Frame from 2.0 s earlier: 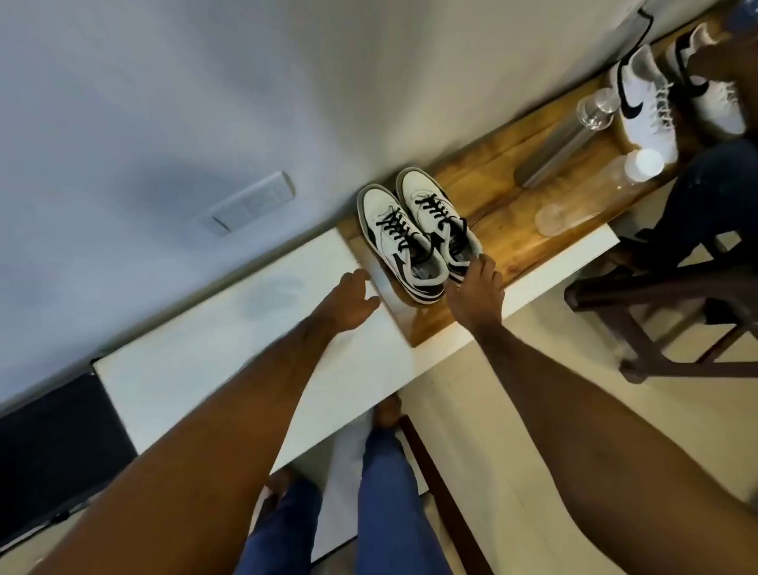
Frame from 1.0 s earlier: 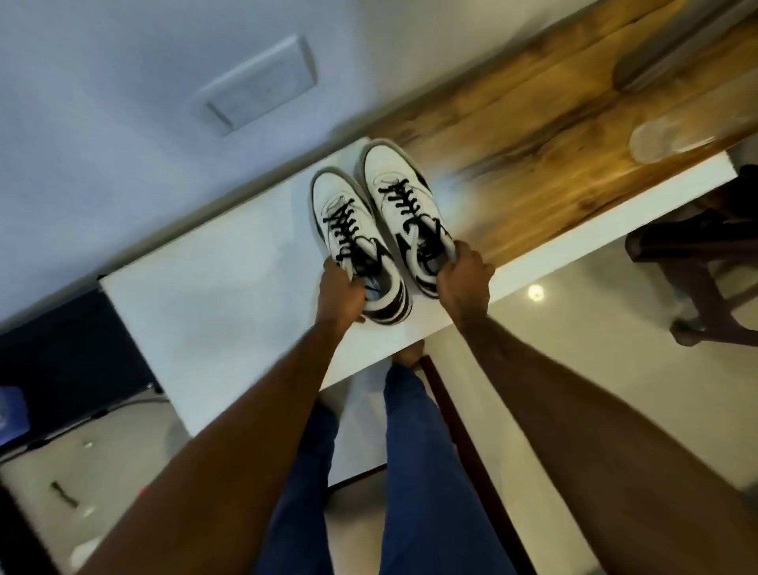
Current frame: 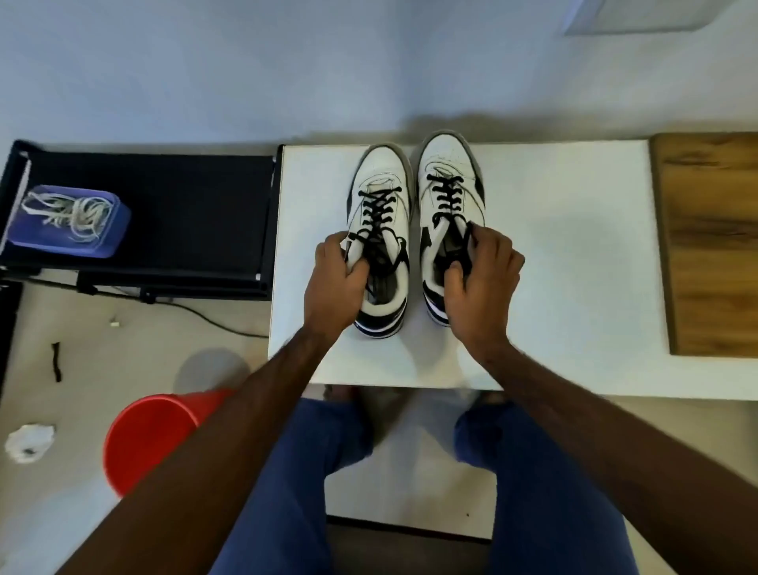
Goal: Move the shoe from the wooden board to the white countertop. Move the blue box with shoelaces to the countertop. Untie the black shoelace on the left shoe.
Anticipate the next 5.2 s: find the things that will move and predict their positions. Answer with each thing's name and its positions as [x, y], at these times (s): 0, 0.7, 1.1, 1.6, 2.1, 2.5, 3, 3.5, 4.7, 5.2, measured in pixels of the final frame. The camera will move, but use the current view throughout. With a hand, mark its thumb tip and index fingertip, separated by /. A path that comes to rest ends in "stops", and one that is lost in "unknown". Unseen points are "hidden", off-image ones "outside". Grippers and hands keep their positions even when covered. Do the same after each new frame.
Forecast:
white and black sneaker: [379, 239] [377, 259] [377, 259] [377, 259] [377, 259] [377, 259] [377, 259] [377, 259] [385, 327] [383, 317]
white and black sneaker: [451, 225] [452, 231] [452, 231] [452, 231] [452, 231] [452, 231] [452, 231] [452, 231] [454, 316] [452, 308]
blue box with white shoelaces: [69, 221] [69, 221] [69, 221] [71, 229] [175, 173] [496, 189] [596, 223] [607, 225] stops
black shoelace: [447, 196] [449, 196] [449, 196] [449, 196] [449, 196] [449, 196] [449, 196] [449, 196] [457, 281] [452, 274]
left hand: [360, 259]/[348, 238] [208, 288]/[212, 280] [103, 292]/[93, 274] [93, 258]/[91, 250] [195, 242]/[192, 218] [444, 214]/[434, 194] [564, 242]/[551, 229] [474, 313]/[501, 303] [396, 388]/[378, 366] [378, 317]/[389, 293]
right hand: [459, 267]/[473, 233] [336, 297]/[345, 257] [168, 278]/[170, 259] [158, 255]/[168, 241] [248, 186]/[245, 196] [578, 192]/[561, 193] [652, 224]/[641, 226] [567, 272]/[558, 263] [434, 377]/[434, 355] [384, 324]/[409, 309]

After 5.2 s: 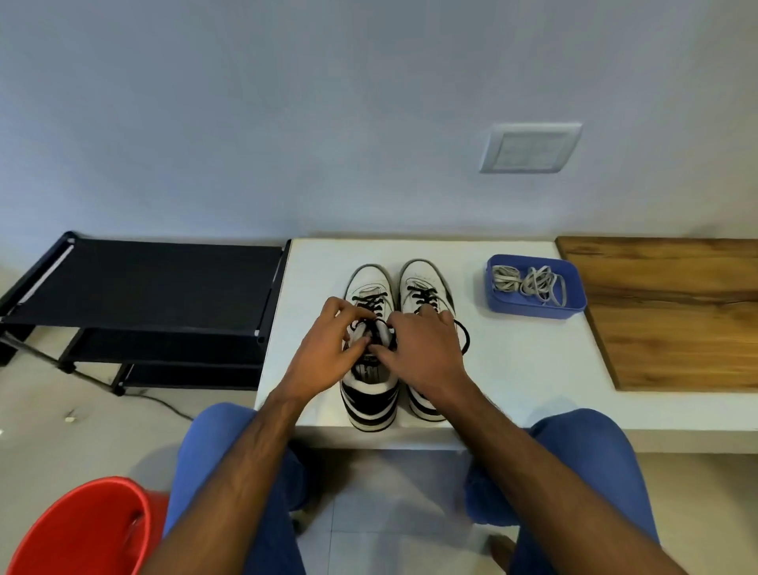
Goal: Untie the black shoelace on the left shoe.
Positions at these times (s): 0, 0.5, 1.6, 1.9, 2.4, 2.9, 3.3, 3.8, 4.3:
white and black sneaker: [370, 346] [369, 352] [344, 346] [358, 343] [423, 339] [423, 339] [423, 336] [428, 304] [440, 275]
white and black sneaker: [426, 326] [427, 327] [448, 312] [453, 299] [399, 190] [346, 340] [354, 343] [374, 334] [374, 330]
black shoelace: [424, 298] [425, 302] [445, 282] [459, 265] [400, 186] [347, 332] [357, 326] [376, 326] [377, 324]
left hand: [366, 337]/[376, 316] [370, 340]/[389, 328] [344, 295]/[328, 313] [366, 296]/[344, 309] [313, 198]/[308, 195] [346, 295]/[336, 294] [381, 329]/[347, 281] [384, 301]/[354, 274] [392, 309]/[363, 267]
right hand: [371, 340]/[391, 332] [403, 373]/[416, 337] [429, 329]/[454, 322] [459, 306]/[464, 303] [468, 223]/[446, 200] [403, 294]/[370, 290] [405, 324]/[462, 291] [414, 308]/[438, 258] [434, 274]/[463, 240]

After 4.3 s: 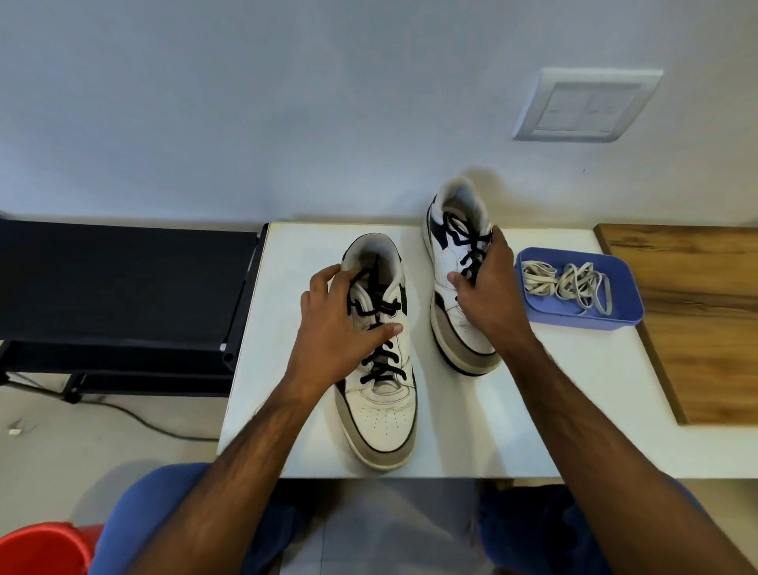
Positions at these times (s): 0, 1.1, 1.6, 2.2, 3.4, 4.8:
white and black sneaker: [463, 279] [469, 256] stops
white and black sneaker: [375, 351] [384, 334] [385, 337] stops
black shoelace: [380, 344] [389, 321] [387, 328] [382, 329] [382, 333] [384, 335]
left hand: [400, 325]/[361, 266] [363, 273]/[359, 244] [362, 284]/[372, 281] [363, 286]/[373, 277] [365, 288]/[373, 277] [384, 295]/[385, 292]
right hand: [452, 274]/[490, 230] [476, 247]/[489, 201] [376, 286]/[375, 273] [401, 272]/[399, 282] [375, 286]/[379, 285] [406, 319]/[397, 284]

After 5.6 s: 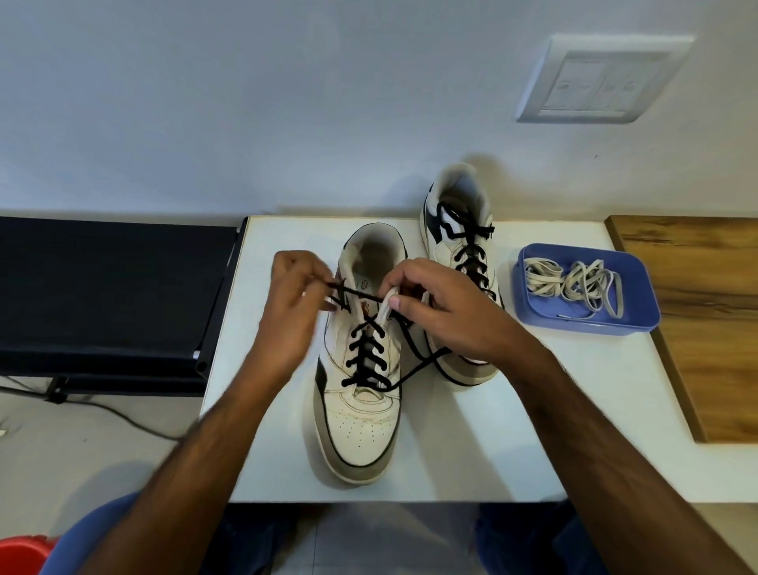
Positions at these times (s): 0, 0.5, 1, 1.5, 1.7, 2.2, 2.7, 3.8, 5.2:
left hand: [326, 284]/[335, 283] [368, 298]/[365, 296] [343, 273]/[338, 247] [335, 270]/[338, 276] [298, 251]/[305, 261] [248, 249]/[259, 268] [280, 258]/[272, 252] [323, 282]/[348, 279] [332, 279]/[355, 272]
right hand: [393, 297]/[384, 297] [390, 290]/[383, 291] [391, 288]/[386, 291] [399, 281]/[385, 289] [399, 282]/[384, 290] [385, 292]/[386, 294] [384, 291]/[383, 299] [380, 309]/[386, 319] [415, 267]/[408, 268]

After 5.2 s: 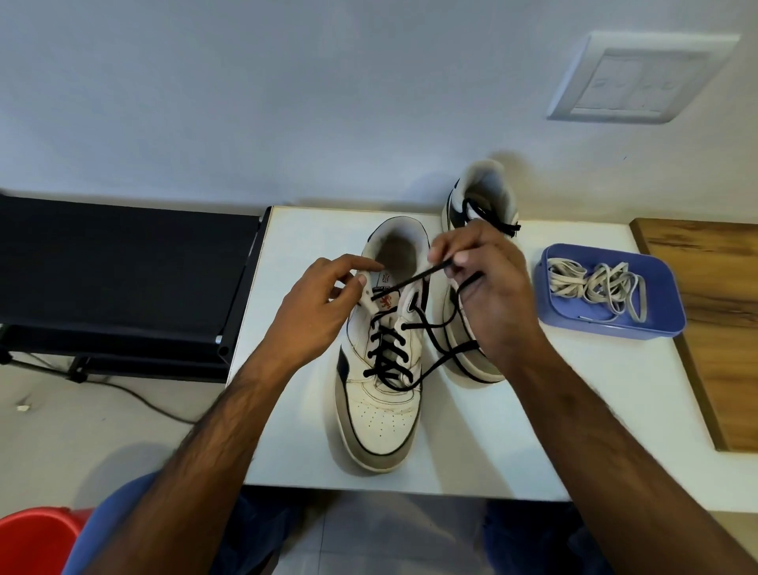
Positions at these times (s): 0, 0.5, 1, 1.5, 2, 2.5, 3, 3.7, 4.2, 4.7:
left hand: [358, 272]/[381, 265] [360, 271]/[383, 264] [383, 284]/[391, 278] [397, 304]/[397, 298] [396, 298]/[385, 294] [332, 255]/[344, 258] [401, 289]/[400, 294] [398, 312]/[405, 301] [270, 240]/[285, 249] [346, 270]/[334, 239]
right hand: [444, 262]/[438, 263] [383, 295]/[388, 298] [460, 309]/[452, 328] [407, 285]/[404, 282] [416, 282]/[417, 284] [417, 281]/[416, 285] [417, 281]/[416, 284] [417, 280]/[415, 283] [419, 280]/[415, 283] [405, 284]/[405, 289]

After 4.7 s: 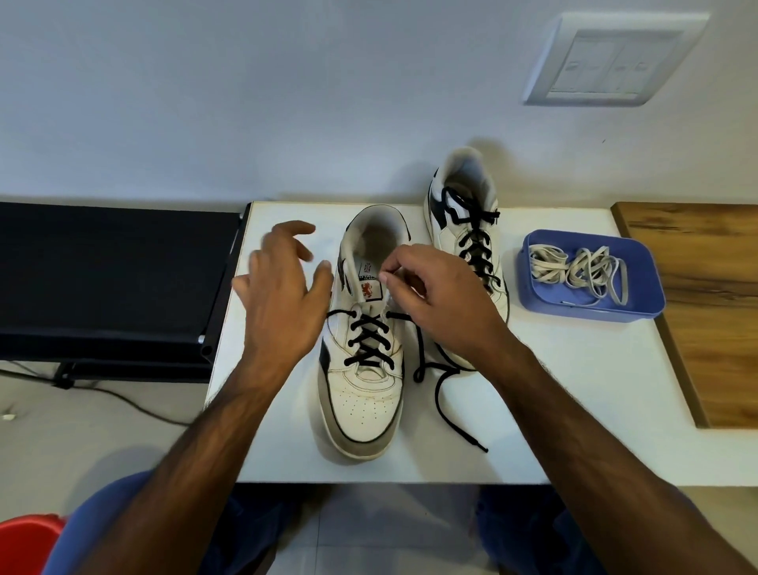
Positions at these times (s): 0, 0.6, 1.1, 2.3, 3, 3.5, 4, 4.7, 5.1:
white and black sneaker: [365, 333] [374, 317] [375, 316] [375, 316] [374, 316] [376, 315] [378, 315] [374, 316] [366, 314]
black shoelace: [371, 337] [375, 324] [378, 322] [377, 327] [373, 327] [380, 325] [384, 330] [379, 328] [370, 326]
left hand: [324, 263]/[310, 232] [337, 269]/[354, 263] [339, 271]/[354, 262] [342, 271]/[357, 264] [344, 270]/[358, 263] [357, 274]/[365, 266] [381, 293]/[380, 294] [370, 292]/[343, 305] [366, 281]/[359, 254]
right hand: [383, 275]/[384, 280] [374, 287]/[369, 281] [396, 278]/[398, 290] [387, 279]/[383, 283] [369, 293]/[358, 288] [481, 268]/[478, 270] [407, 280]/[401, 277] [392, 275]/[392, 273] [390, 273]/[390, 272]

